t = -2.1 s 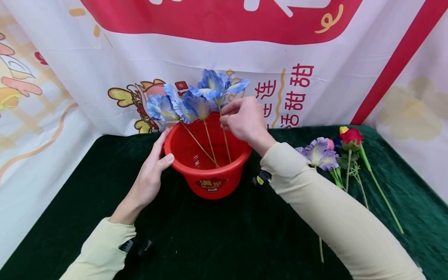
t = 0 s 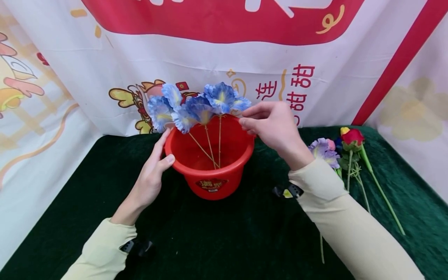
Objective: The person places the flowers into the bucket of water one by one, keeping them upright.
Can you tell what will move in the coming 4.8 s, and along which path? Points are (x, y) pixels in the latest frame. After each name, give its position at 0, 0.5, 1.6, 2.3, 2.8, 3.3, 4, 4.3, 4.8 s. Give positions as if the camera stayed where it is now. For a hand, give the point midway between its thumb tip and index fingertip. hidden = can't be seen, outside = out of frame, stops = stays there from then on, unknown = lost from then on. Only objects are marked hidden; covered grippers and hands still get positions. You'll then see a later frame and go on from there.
purple iris flower: (323, 154) (323, 154) (323, 154) (315, 159) (308, 156) (305, 149) (305, 142) (305, 133) (287, 104)
right hand: (237, 116) (271, 123) (312, 162) (312, 170) (307, 167) (304, 164) (303, 156) (300, 147) (282, 121)

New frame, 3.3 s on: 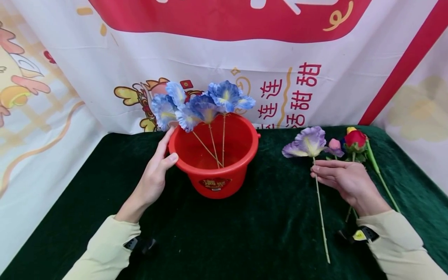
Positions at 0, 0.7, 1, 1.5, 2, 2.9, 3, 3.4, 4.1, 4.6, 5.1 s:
purple iris flower: (311, 150) (310, 142) (309, 132) (292, 103) (283, 82) (280, 58) (280, 57) (272, 63) (235, 89) (227, 92) (224, 94)
right hand: (309, 164) (308, 156) (305, 147) (287, 120) (277, 99) (268, 75) (268, 74) (259, 81) (231, 108) (225, 113) (223, 114)

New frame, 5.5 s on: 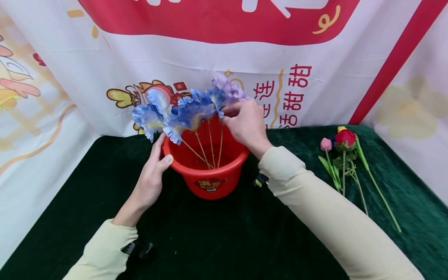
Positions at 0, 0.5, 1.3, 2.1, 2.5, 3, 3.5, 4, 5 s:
red rose: (344, 147) (344, 147) (344, 147) (344, 147) (344, 147) (344, 147) (344, 147) (341, 147) (324, 121)
left hand: (166, 141) (166, 143) (167, 151) stops
right hand: (217, 114) (221, 116) (285, 117) (323, 127) (327, 136) (332, 143) (345, 153) (340, 154) (327, 126)

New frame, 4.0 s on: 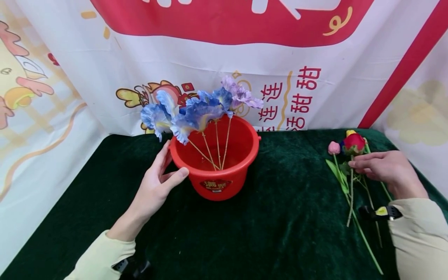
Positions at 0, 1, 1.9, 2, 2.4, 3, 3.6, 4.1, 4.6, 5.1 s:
red rose: (354, 152) (342, 126) (330, 91) (328, 87) (324, 79) (299, 83) (268, 98) (250, 103) (242, 107) (243, 116)
right hand: (349, 159) (336, 129) (321, 100) (319, 95) (312, 86) (285, 92) (257, 105) (243, 110) (236, 116) (242, 120)

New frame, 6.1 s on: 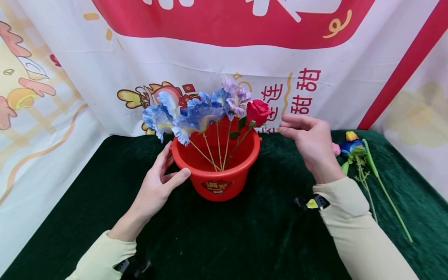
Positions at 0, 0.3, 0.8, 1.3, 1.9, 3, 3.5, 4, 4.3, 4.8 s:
pink tulip: (345, 170) (345, 170) (345, 170) (345, 170) (345, 170) (345, 170) (342, 183) (337, 169) (333, 166) (328, 166)
right hand: (277, 121) (301, 126) (331, 132) (355, 133) (357, 149) (332, 168) (330, 168) (322, 152) (320, 149) (318, 150)

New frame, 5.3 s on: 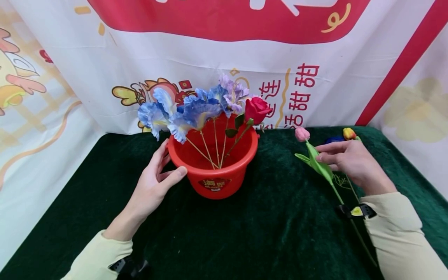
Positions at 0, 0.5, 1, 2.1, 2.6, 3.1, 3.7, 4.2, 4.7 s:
pink tulip: (323, 169) (318, 174) (320, 163) (308, 129) hidden hidden (280, 107) (260, 115) (247, 126)
right hand: (310, 153) (303, 159) (305, 147) (311, 108) unknown

